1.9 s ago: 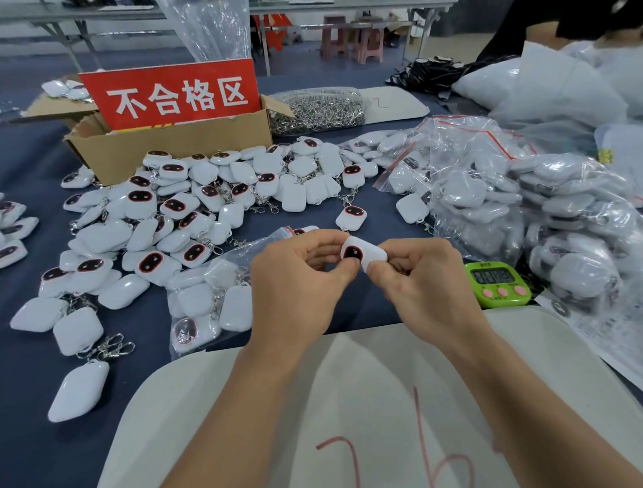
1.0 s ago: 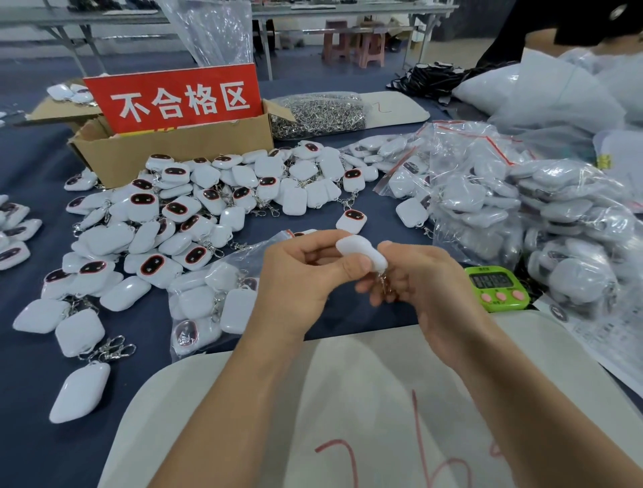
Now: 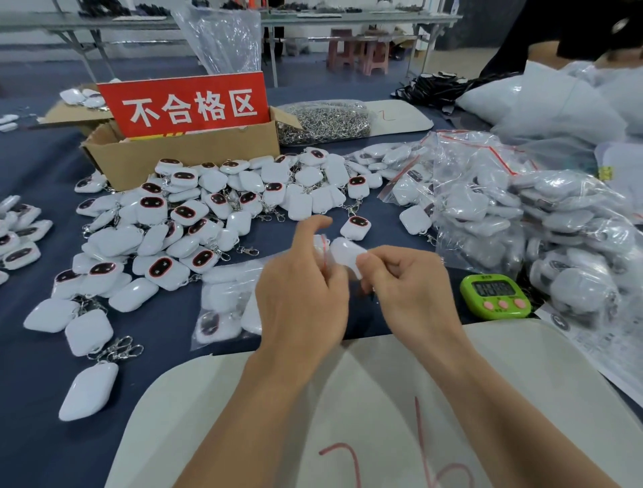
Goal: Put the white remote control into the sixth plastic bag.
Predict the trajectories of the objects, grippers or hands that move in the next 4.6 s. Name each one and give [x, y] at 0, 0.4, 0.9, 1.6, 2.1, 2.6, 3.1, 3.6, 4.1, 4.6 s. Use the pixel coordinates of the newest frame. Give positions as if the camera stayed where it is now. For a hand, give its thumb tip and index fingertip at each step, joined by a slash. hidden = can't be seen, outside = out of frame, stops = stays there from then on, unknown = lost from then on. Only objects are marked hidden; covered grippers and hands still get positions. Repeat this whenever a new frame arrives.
white remote control with keychain: [349, 256] [347, 281] [345, 312] [345, 312] [345, 312] [345, 312] [345, 312] [345, 312] [345, 312] [382, 286]
clear zip bag of remotes: [236, 299] [327, 299] [311, 300] [315, 299] [316, 302] [318, 297] [324, 296] [306, 296] [310, 303] [310, 290]
left hand: [329, 258]/[329, 216] [277, 246]/[289, 208] [290, 306]/[268, 232] [270, 287]/[271, 237] [286, 317]/[291, 228] [289, 273]/[316, 237] [309, 317]/[330, 249] [273, 291]/[281, 239] [301, 320]/[313, 252] [275, 274]/[285, 248]
right hand: [362, 256]/[357, 280] [362, 285]/[355, 287] [396, 297]/[378, 299] [382, 286]/[357, 280] [386, 288]/[362, 290] [379, 286]/[363, 282] [377, 284]/[362, 276] [374, 281]/[367, 279] [357, 323]/[341, 268] [367, 301]/[355, 277]

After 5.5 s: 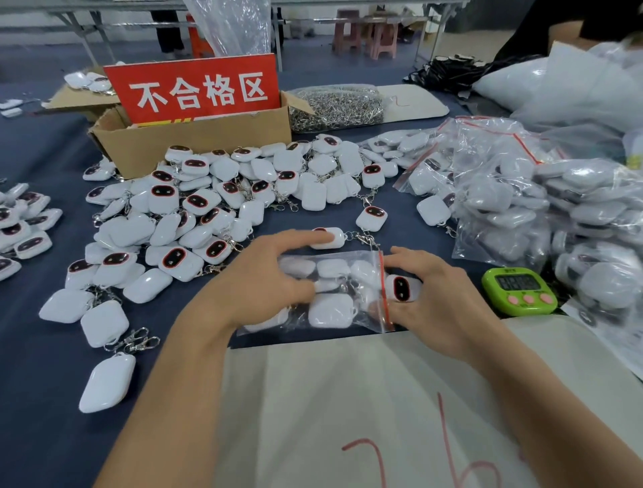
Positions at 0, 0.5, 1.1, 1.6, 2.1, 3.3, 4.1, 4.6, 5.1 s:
clear zip bag of remotes: [327, 292] [329, 292] [327, 287] [271, 292] [266, 294] [309, 298] stops
white remote control with keychain: [329, 237] [329, 237] [329, 237] [329, 237] [329, 237] [329, 237] [409, 243] [403, 254] [390, 255]
left hand: [312, 289]/[337, 242] [338, 277]/[336, 249] [317, 236]/[325, 224] [387, 290]/[375, 292] [338, 270]/[342, 269] [224, 220]/[230, 244] [282, 262]/[289, 248] [282, 246]/[290, 229] [376, 240]/[386, 232]
right hand: [369, 301]/[368, 259] [385, 283]/[391, 247] [391, 277]/[393, 273] [375, 299]/[358, 282] [358, 299]/[356, 260] [407, 256]/[380, 248] [399, 238]/[399, 243] [406, 249]/[397, 256] [389, 247]/[370, 256]

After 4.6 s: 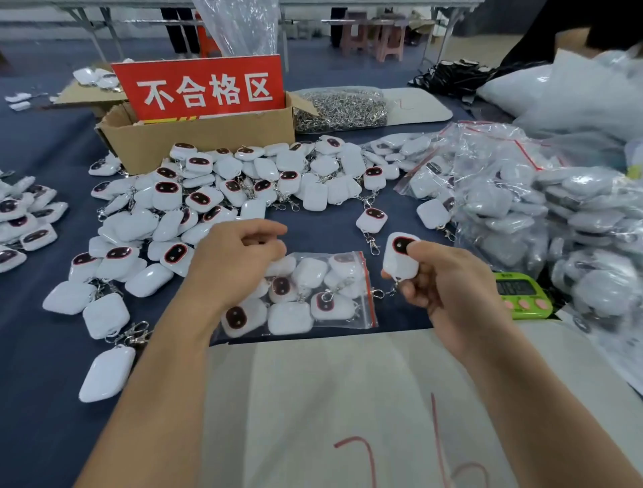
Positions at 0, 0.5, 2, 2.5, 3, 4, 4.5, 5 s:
white remote control with keychain: [401, 256] [387, 256] [376, 248] [371, 240] [382, 245] [393, 250] [394, 253] [398, 266]
left hand: [282, 244]/[290, 228] [374, 241]/[384, 233] [372, 241]/[366, 215] [379, 236]/[380, 220] [377, 245]/[378, 234] [311, 270]/[316, 251] [276, 275]/[287, 244] [310, 250]/[329, 246]
right hand: [404, 251]/[394, 257] [386, 249]/[367, 256] [391, 255]/[385, 235] [389, 241]/[377, 254] [396, 239]/[388, 262] [407, 225]/[390, 256] [409, 230]/[395, 263] [410, 241]/[405, 270]

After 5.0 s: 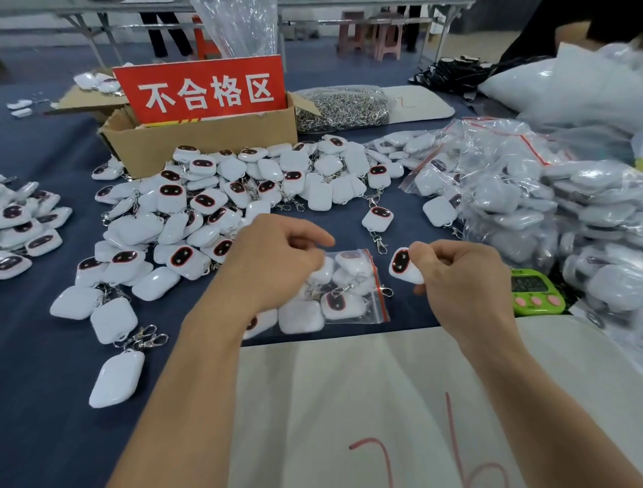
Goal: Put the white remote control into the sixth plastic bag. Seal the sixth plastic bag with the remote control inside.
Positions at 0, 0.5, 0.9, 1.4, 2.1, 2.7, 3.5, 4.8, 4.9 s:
clear zip bag of remotes: [316, 293] [272, 296] [273, 292] [356, 252] [378, 261] [375, 256] [374, 263] [375, 270] [375, 273]
white remote control with keychain: [407, 266] [392, 280] hidden hidden hidden hidden hidden hidden hidden
left hand: [317, 251]/[337, 246] [381, 272]/[355, 286] [382, 260]/[369, 277] [341, 203]/[324, 223] [353, 223]/[356, 203] [335, 228]/[329, 199] [332, 217]/[338, 200] [369, 245]/[373, 220] [371, 244]/[373, 223]
right hand: [418, 239]/[413, 269] [412, 273]/[400, 284] [381, 264]/[365, 262] [395, 238]/[373, 243] [417, 214]/[416, 234] [434, 218]/[431, 220] [428, 225]/[434, 242] [397, 232]/[397, 232] [391, 240]/[395, 238]

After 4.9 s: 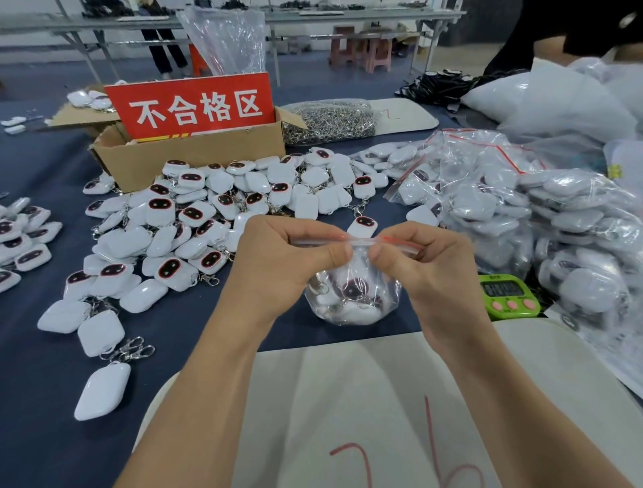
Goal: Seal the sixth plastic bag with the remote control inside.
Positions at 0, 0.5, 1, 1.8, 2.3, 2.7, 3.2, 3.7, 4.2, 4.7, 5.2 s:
clear zip bag of remotes: [354, 281] [353, 283] [355, 284] [357, 280] [359, 278] [358, 277] [358, 277] [356, 271] [345, 268] [342, 266] [339, 269]
left hand: [350, 253]/[350, 233] [346, 258]/[344, 236] [350, 251]/[350, 242] [365, 252]/[358, 226] [363, 244]/[363, 237] [360, 240]/[362, 229] [357, 239]/[357, 235] [335, 225]/[339, 229] [304, 214]/[313, 225] [314, 211]/[323, 224] [334, 219]/[333, 232]
right hand: [368, 249]/[371, 247] [366, 251]/[366, 252] [370, 254]/[369, 255] [363, 250]/[360, 254] [366, 246]/[362, 245] [366, 244]/[364, 244] [362, 242]/[360, 242] [374, 242]/[373, 245] [384, 229]/[366, 242] [344, 234]/[348, 236] [357, 241]/[355, 252]

